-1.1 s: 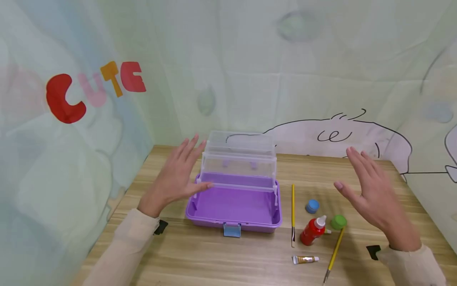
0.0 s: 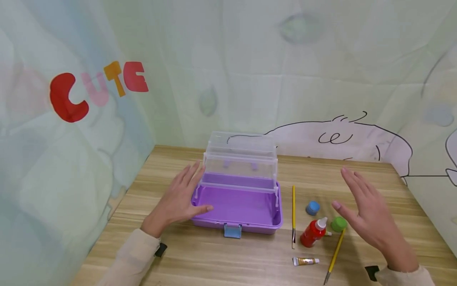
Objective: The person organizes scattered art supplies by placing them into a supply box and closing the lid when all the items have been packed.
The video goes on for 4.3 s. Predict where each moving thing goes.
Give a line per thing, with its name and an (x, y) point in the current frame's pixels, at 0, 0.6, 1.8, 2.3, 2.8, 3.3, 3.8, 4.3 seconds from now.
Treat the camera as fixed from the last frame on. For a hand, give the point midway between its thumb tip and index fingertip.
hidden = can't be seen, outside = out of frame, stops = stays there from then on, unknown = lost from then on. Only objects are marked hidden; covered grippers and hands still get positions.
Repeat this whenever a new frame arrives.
right hand: (327, 186) (324, 192) (311, 203) (304, 214) (304, 225) (302, 226) (305, 228) (301, 229)

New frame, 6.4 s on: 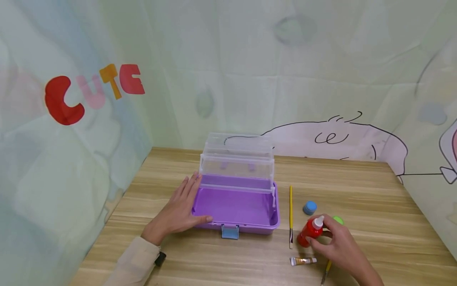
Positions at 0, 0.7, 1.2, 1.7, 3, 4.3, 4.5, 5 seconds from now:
red squeeze bottle with white nozzle: (311, 230) (311, 228) (311, 226) (309, 223) (302, 212) (291, 203) (288, 200) (282, 198)
right hand: (299, 228) (299, 226) (299, 225) (297, 221) (290, 209) (279, 199) (276, 197) (269, 195)

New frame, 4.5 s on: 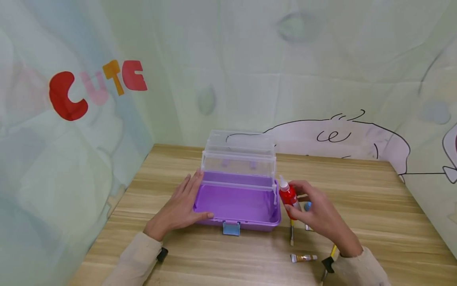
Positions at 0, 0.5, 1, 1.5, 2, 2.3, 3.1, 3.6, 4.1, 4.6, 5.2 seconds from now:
red squeeze bottle with white nozzle: (289, 198) (283, 196) (276, 193) (270, 194) (265, 194) (262, 197) (257, 202) (255, 204) (253, 207) stops
right hand: (278, 195) (270, 193) (263, 192) (257, 192) (252, 194) (249, 196) (244, 201) (244, 203) (242, 206) (241, 208) (241, 209)

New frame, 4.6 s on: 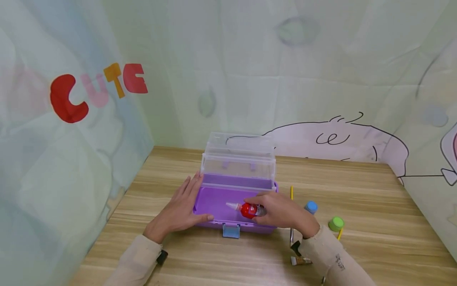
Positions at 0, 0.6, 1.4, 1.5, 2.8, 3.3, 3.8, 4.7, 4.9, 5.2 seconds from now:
right hand: (241, 210) (241, 211) (241, 212) (241, 213) (240, 217) (240, 215) (240, 213) (250, 206) (255, 205) (268, 198)

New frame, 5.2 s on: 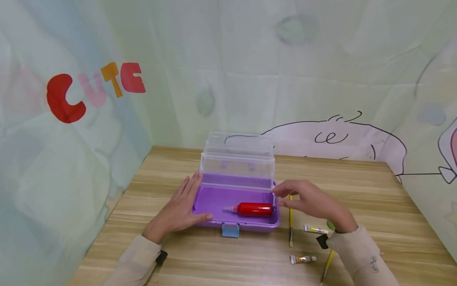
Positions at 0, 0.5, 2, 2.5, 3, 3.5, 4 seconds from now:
right hand: (267, 197) (285, 190) (286, 211) (283, 215) (281, 220) stops

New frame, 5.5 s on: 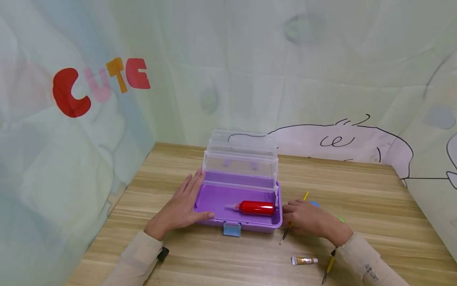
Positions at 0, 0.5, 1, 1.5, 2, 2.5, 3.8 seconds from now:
yellow paintbrush: (294, 218) (294, 218) (293, 218) (294, 218) (295, 218) (299, 215) (308, 199)
right hand: (278, 225) (278, 224) (271, 219) (276, 221) (281, 220) (285, 215) (288, 201)

